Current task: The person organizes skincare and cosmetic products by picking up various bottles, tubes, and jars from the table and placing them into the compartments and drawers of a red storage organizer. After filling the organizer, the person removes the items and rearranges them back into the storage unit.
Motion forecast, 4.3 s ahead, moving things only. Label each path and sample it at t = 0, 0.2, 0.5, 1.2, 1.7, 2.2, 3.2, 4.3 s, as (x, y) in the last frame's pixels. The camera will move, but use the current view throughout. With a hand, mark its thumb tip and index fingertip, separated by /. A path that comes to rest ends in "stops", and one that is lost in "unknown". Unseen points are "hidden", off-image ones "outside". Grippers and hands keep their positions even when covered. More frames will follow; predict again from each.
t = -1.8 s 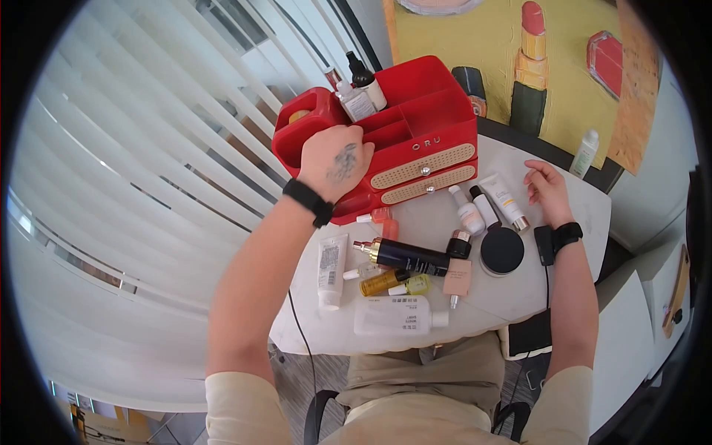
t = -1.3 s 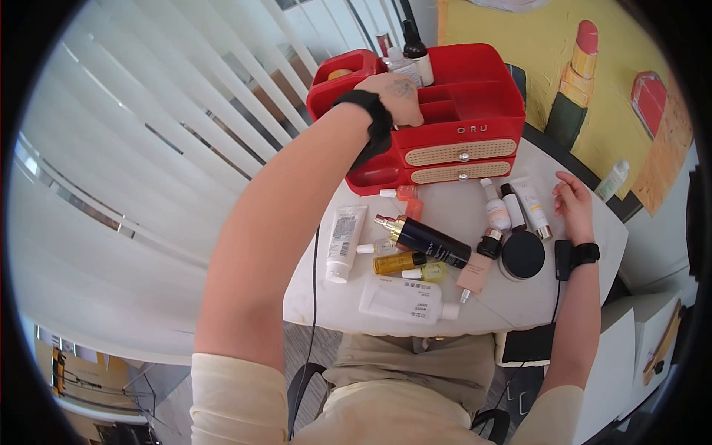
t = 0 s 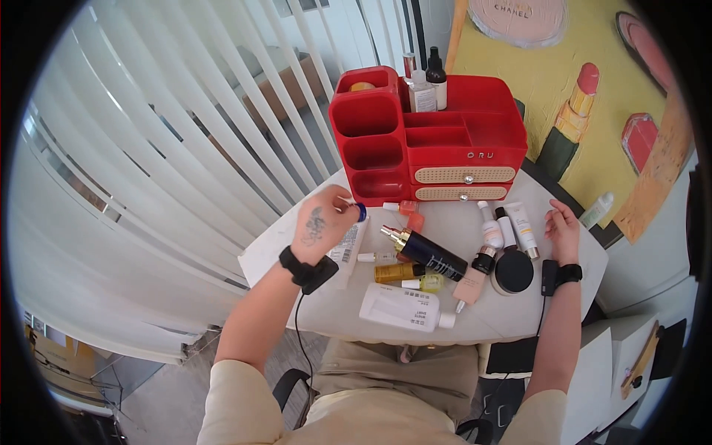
small blue jar with silver lid: (359, 212) (374, 232) (387, 239) stops
round amber jar: (362, 87) (362, 87) (362, 87) (362, 87) (362, 87) (362, 87) hidden (436, 256)
left hand: (354, 207)/(346, 196) (369, 224)/(361, 216) (355, 220)/(350, 211) (331, 217)/(333, 223) (310, 196)/(322, 196) (314, 197)/(324, 196) stops
right hand: (555, 212)/(551, 202) (559, 211)/(556, 202) (560, 209)/(557, 202) (558, 210)/(555, 202) (548, 209)/(546, 203) (547, 211)/(543, 207) (345, 86)/(371, 77) (425, 265)/(429, 237)

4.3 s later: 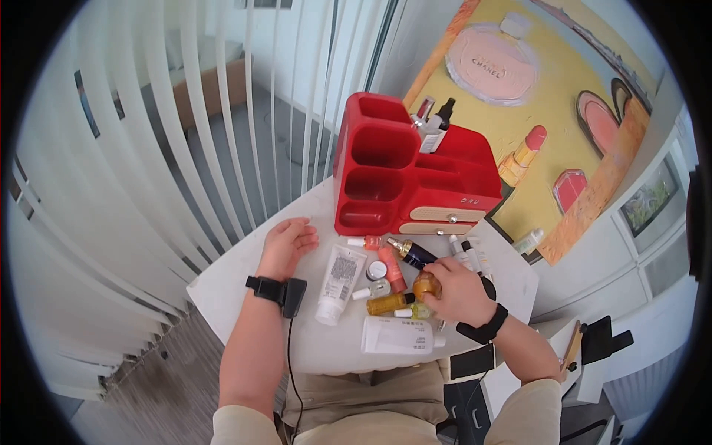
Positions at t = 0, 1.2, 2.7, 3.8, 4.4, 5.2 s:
dark pump bottle with white label: (439, 122) (454, 127) (449, 251) (443, 255) stops
right hand: (429, 295)/(431, 270) (440, 133)/(443, 123) (477, 241)/(474, 243) (515, 247)/(508, 241) stops

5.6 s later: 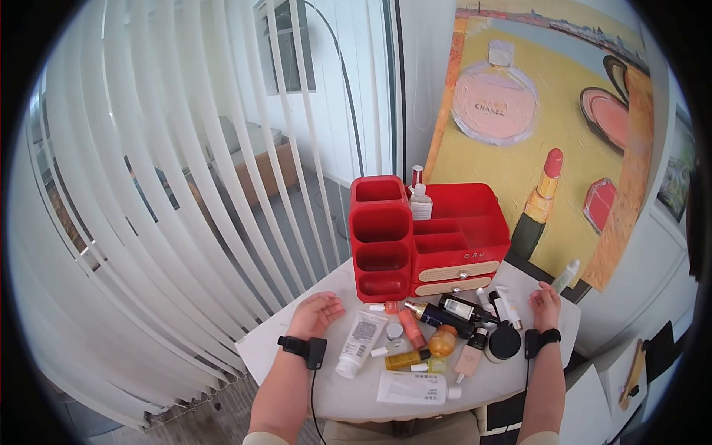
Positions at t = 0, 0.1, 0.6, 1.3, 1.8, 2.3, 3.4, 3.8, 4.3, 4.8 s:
left hand: (325, 297)/(333, 295) (326, 297)/(333, 295) (326, 300)/(332, 295) (317, 294)/(324, 291) (318, 294)/(327, 294) (322, 296)/(329, 294) (323, 296)/(329, 293) (322, 296)/(328, 293) (398, 261)/(402, 248) (433, 193)/(427, 184)

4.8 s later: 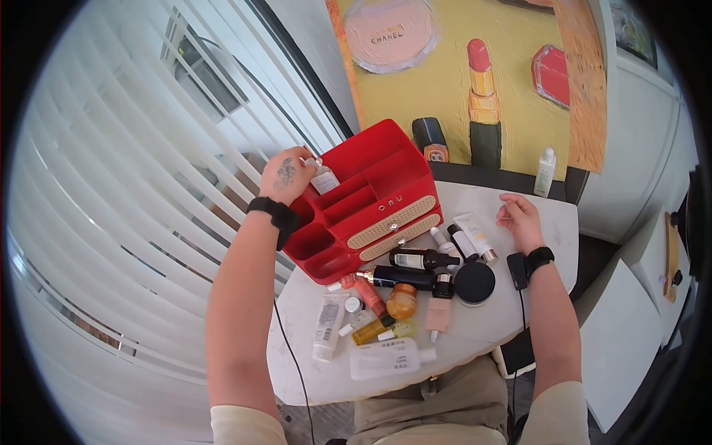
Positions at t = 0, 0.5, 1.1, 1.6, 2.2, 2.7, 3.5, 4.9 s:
small clear bottle with white label: (323, 178) (318, 164) (363, 302) (364, 295) stops
shiny silver bottle: (309, 156) (309, 156) (309, 156) (309, 156) (318, 166) (349, 214) (346, 310) (369, 315)
left hand: (311, 166)/(308, 159) (295, 146)/(291, 141) (349, 281)/(348, 282) (306, 191)/(304, 182) (309, 152)/(308, 146) (301, 190)/(302, 188) (314, 278)/(322, 279) (332, 300)/(337, 302)

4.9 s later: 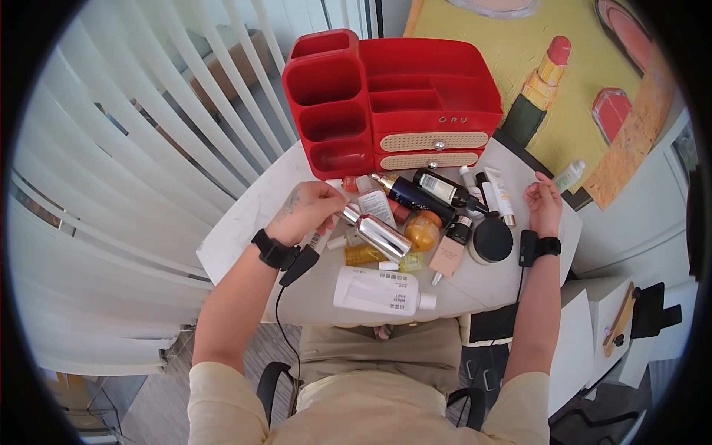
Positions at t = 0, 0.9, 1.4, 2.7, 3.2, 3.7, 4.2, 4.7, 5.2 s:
left hand: (343, 202)/(344, 207) (278, 185)/(290, 177) (275, 196)/(305, 187) (282, 179)/(297, 177) stops
right hand: (541, 182)/(536, 173) (540, 183)/(535, 174) (515, 184)/(504, 170) (537, 184)/(522, 172) stops

